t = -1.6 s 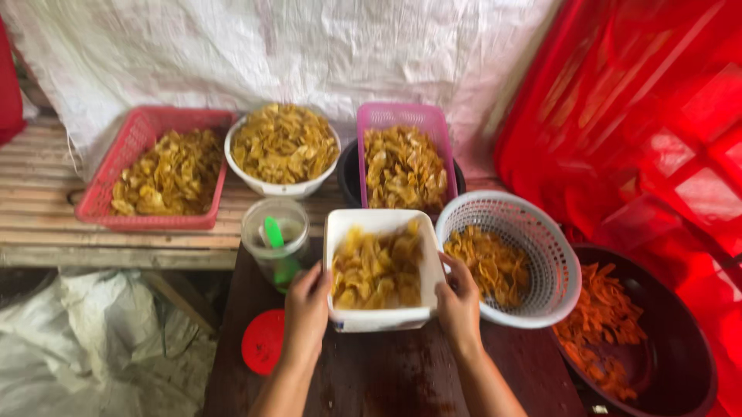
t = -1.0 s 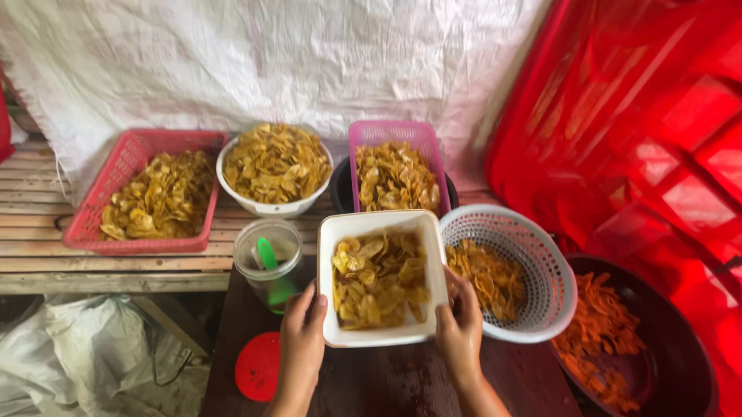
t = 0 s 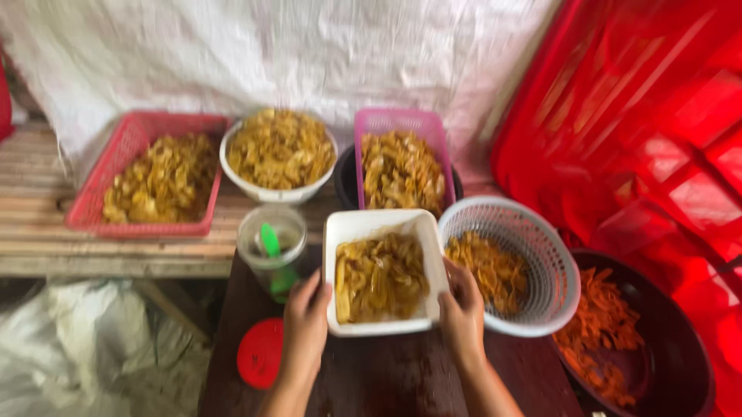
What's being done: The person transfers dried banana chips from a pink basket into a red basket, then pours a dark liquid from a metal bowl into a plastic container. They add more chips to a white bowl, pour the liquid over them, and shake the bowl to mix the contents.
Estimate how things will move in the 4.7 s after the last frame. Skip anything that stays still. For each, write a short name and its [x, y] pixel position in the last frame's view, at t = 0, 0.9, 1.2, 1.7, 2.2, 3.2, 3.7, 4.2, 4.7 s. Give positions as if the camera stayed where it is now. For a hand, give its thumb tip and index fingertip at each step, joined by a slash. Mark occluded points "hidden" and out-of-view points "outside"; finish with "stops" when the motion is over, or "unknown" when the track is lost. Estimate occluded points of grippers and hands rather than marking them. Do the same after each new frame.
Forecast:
right hand: [441, 299]/[441, 262] [449, 294]/[457, 261] [442, 304]/[450, 270] [444, 297]/[455, 266] [447, 301]/[457, 268] [447, 299]/[456, 262] [445, 295]/[452, 260] [449, 299]/[452, 261] [442, 307]/[445, 270]

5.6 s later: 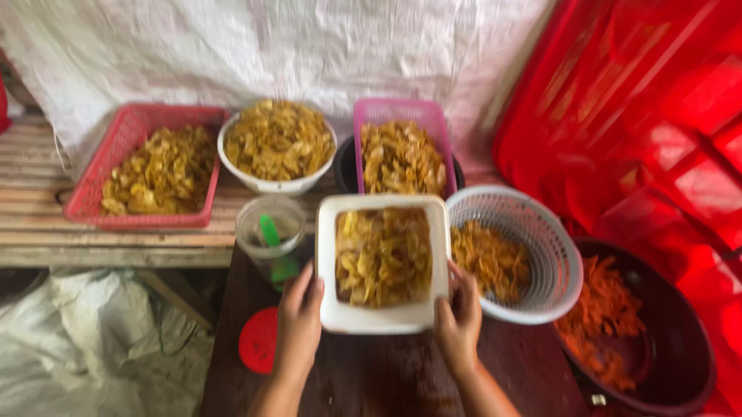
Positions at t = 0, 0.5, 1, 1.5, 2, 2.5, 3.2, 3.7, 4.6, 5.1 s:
white square plastic container of banana chips: [383, 264] [387, 273] [391, 282] [385, 281] [381, 280] [383, 278] [384, 267] [389, 271] [383, 281] [383, 275]
left hand: [321, 285]/[318, 267] [325, 281]/[324, 268] [325, 282]/[322, 265] [322, 281]/[321, 265] [320, 279]/[320, 265] [323, 285]/[322, 270] [321, 288]/[322, 275] [324, 286]/[322, 270] [324, 291]/[321, 275] [327, 295]/[324, 281]
right hand: [444, 294]/[451, 261] [449, 297]/[458, 262] [453, 302]/[460, 266] [445, 300]/[451, 266] [441, 301]/[445, 264] [441, 310]/[442, 272] [442, 308]/[449, 270] [448, 301]/[456, 268] [440, 309]/[439, 276] [441, 311]/[440, 276]

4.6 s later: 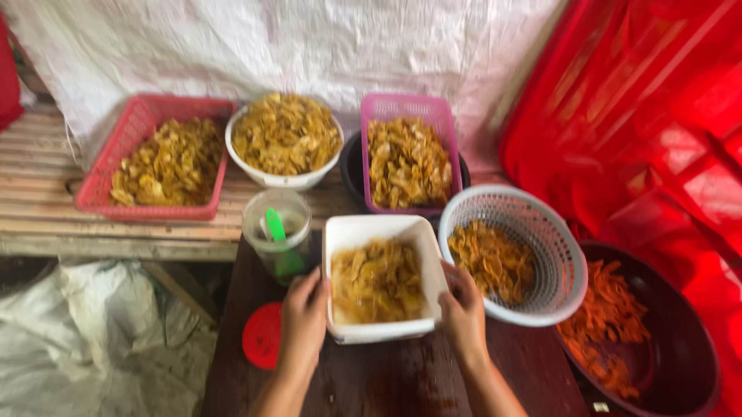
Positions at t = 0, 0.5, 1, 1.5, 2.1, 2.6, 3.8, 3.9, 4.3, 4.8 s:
right hand: [442, 307]/[440, 274] [442, 309]/[441, 274] [443, 307]/[442, 272] [445, 307]/[451, 272] [444, 313]/[444, 278] [440, 316]/[439, 282] [454, 302]/[464, 263] [445, 312]/[450, 273] [450, 303]/[457, 265] [443, 308]/[445, 268]

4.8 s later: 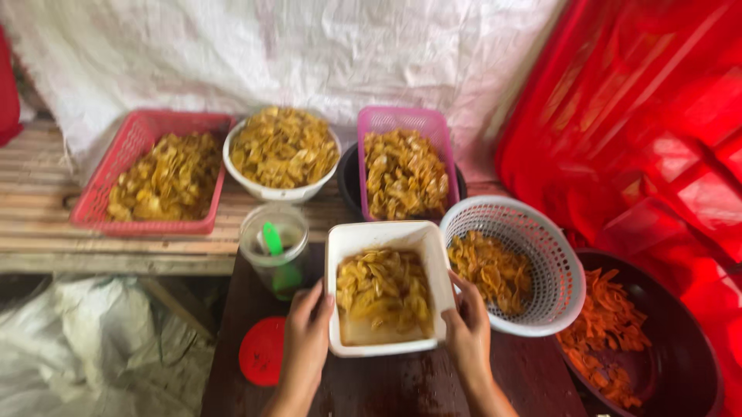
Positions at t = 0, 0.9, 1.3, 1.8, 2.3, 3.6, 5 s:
white square plastic container of banana chips: [388, 288] [394, 282] [388, 292] [385, 282] [385, 276] [385, 270] [385, 282]
right hand: [446, 313]/[448, 273] [453, 314]/[464, 273] [444, 323]/[445, 285] [441, 315]/[439, 279] [442, 318]/[443, 281] [445, 316]/[446, 278] [442, 319]/[441, 283]

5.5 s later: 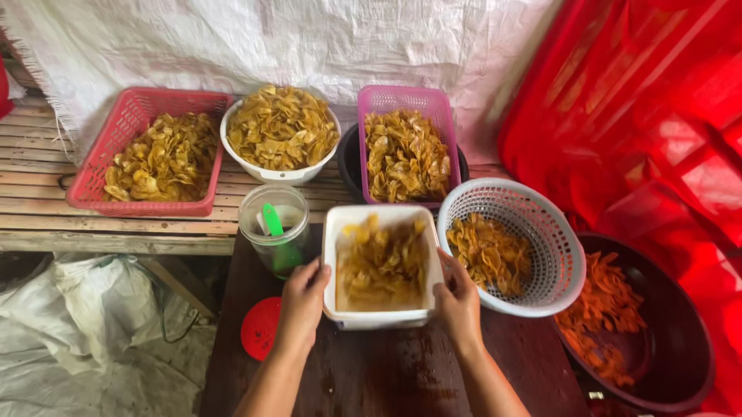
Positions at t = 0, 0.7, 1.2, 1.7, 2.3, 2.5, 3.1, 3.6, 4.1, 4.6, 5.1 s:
white square plastic container of banana chips: [381, 265] [394, 269] [392, 270] [389, 273] [389, 272] [383, 275] [392, 276] [389, 281] [390, 273] [386, 268] [388, 256]
left hand: [331, 281]/[333, 270] [329, 276]/[326, 261] [331, 273]/[326, 260] [331, 277]/[329, 260] [326, 277]/[322, 258] [325, 278]/[323, 262] [329, 279]/[324, 261] [329, 281]/[326, 264] [330, 278]/[326, 260] [332, 286]/[327, 271] [332, 285]/[328, 270]
right hand: [438, 301]/[439, 263] [456, 297]/[466, 257] [452, 295]/[459, 257] [449, 300]/[452, 262] [451, 297]/[460, 259] [442, 304]/[444, 264] [451, 297]/[461, 260] [446, 304]/[451, 264] [445, 305]/[447, 267] [442, 307]/[442, 271] [443, 300]/[449, 263]

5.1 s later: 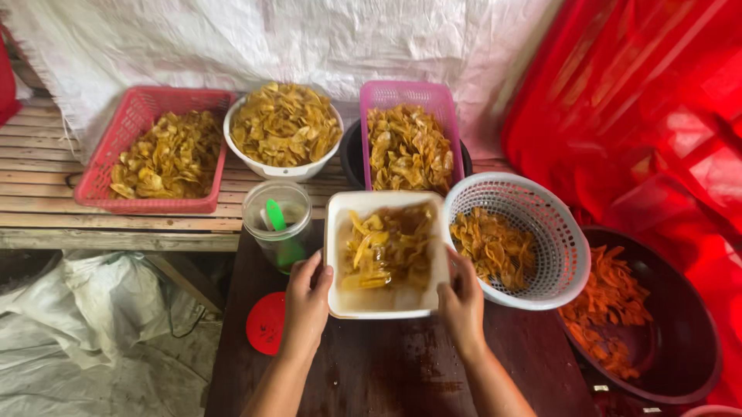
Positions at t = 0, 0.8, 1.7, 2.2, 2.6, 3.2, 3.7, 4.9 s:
white square plastic container of banana chips: [386, 255] [384, 258] [387, 276] [384, 274] [390, 268] [384, 257] [388, 264] [385, 265]

